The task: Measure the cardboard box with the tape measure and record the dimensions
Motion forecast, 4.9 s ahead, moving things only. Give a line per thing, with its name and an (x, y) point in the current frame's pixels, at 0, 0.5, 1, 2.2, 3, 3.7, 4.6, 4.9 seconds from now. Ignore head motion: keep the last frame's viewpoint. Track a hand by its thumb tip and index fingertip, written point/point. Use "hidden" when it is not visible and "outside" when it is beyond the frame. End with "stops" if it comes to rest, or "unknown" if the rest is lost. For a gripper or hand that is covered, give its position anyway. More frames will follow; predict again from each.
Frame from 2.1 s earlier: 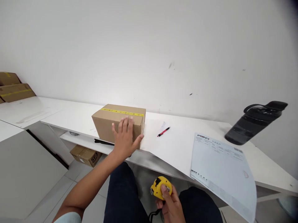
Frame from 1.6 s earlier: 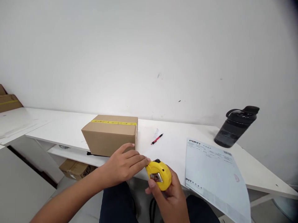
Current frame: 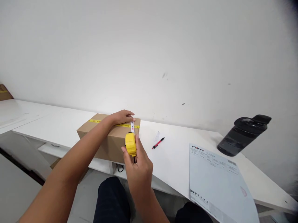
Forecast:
yellow tape measure: (131, 143) (135, 148) outside (119, 207) (123, 205) (123, 204) (124, 205) (123, 207)
red and black pen: (158, 143) (158, 143) (158, 143) hidden (167, 138) stops
left hand: (135, 120)/(134, 117) (135, 110)/(131, 111) (153, 212)/(146, 219) (120, 214)/(120, 210) (125, 222)/(127, 219) (126, 221)/(127, 213) (129, 217)/(125, 215) (129, 215)/(126, 213)
right hand: (126, 148)/(136, 133) (135, 159)/(145, 142) outside unknown

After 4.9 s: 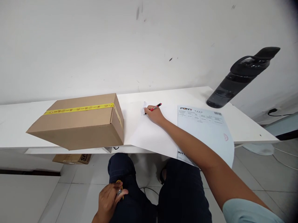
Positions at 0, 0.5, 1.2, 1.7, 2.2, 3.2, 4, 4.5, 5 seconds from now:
yellow tape measure: (119, 186) (120, 190) (122, 206) (133, 186) (133, 125) (138, 109) (55, 100) (98, 93) (95, 92)
red and black pen: (154, 108) (154, 108) (150, 122) (147, 134) stops
left hand: (125, 191)/(122, 189) (126, 187)/(122, 187) (120, 189)/(115, 199) (113, 155)/(121, 158) outside/(1, 159) outside (62, 120)/(66, 135) (83, 147)/(88, 161) (93, 128)/(93, 147)
right hand: (145, 110)/(152, 113) (146, 110)/(153, 112) (152, 116)/(147, 115) (135, 183)/(119, 193) (124, 144)/(133, 120) (132, 114)/(141, 99) (40, 91)/(55, 90) (99, 84)/(103, 86) (95, 88)/(99, 90)

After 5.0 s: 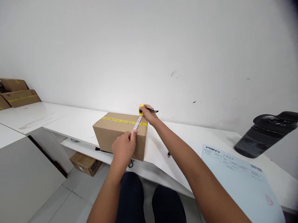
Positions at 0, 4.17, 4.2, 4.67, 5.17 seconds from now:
cardboard box with yellow tape: (121, 133) (137, 140) (138, 141) (140, 138) (140, 138)
yellow tape measure: (142, 110) (181, 200) (181, 201) (167, 176) (178, 144)
left hand: (136, 131)/(132, 144) (134, 128)/(130, 127) (138, 132)/(134, 128) (130, 172)/(137, 168) (109, 145)/(115, 139)
right hand: (140, 108)/(141, 109) (181, 209)/(177, 191) (181, 209)/(177, 191) (165, 181)/(162, 166) (178, 149)/(180, 136)

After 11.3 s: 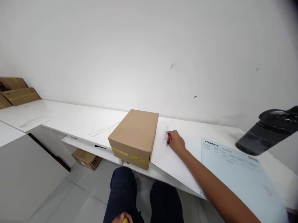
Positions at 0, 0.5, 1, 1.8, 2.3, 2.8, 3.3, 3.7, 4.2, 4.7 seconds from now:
yellow tape measure: hidden outside outside (166, 203) (195, 153) (164, 141) (185, 149) (181, 147) (160, 103) (151, 106)
right hand: (169, 137)/(166, 134) (163, 196)/(157, 192) outside (166, 216)/(167, 190) (190, 155)/(202, 142) (162, 145)/(163, 131) (183, 151)/(189, 138) (169, 147)/(181, 136) (155, 98)/(162, 95) (153, 102)/(156, 101)

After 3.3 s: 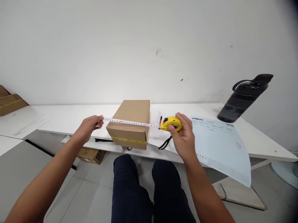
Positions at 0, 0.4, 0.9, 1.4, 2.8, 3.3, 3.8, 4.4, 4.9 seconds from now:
cardboard box with yellow tape: (129, 124) (129, 124) (129, 124) (129, 124) (129, 124) (129, 124) (129, 124) (134, 119) (112, 115)
yellow tape measure: (171, 124) (167, 121) (148, 91) (140, 94) (142, 93) (155, 92) (169, 204) (155, 185) (152, 187)
left hand: (104, 118)/(102, 124) (130, 178)/(128, 185) unknown
right hand: (170, 126)/(174, 115) (157, 124)/(166, 113) (143, 87)/(150, 83) (143, 91)/(146, 89) (142, 95)/(143, 91) (147, 91)/(151, 87) (170, 183)/(166, 192) (158, 176)/(152, 176) (153, 179)/(150, 178)

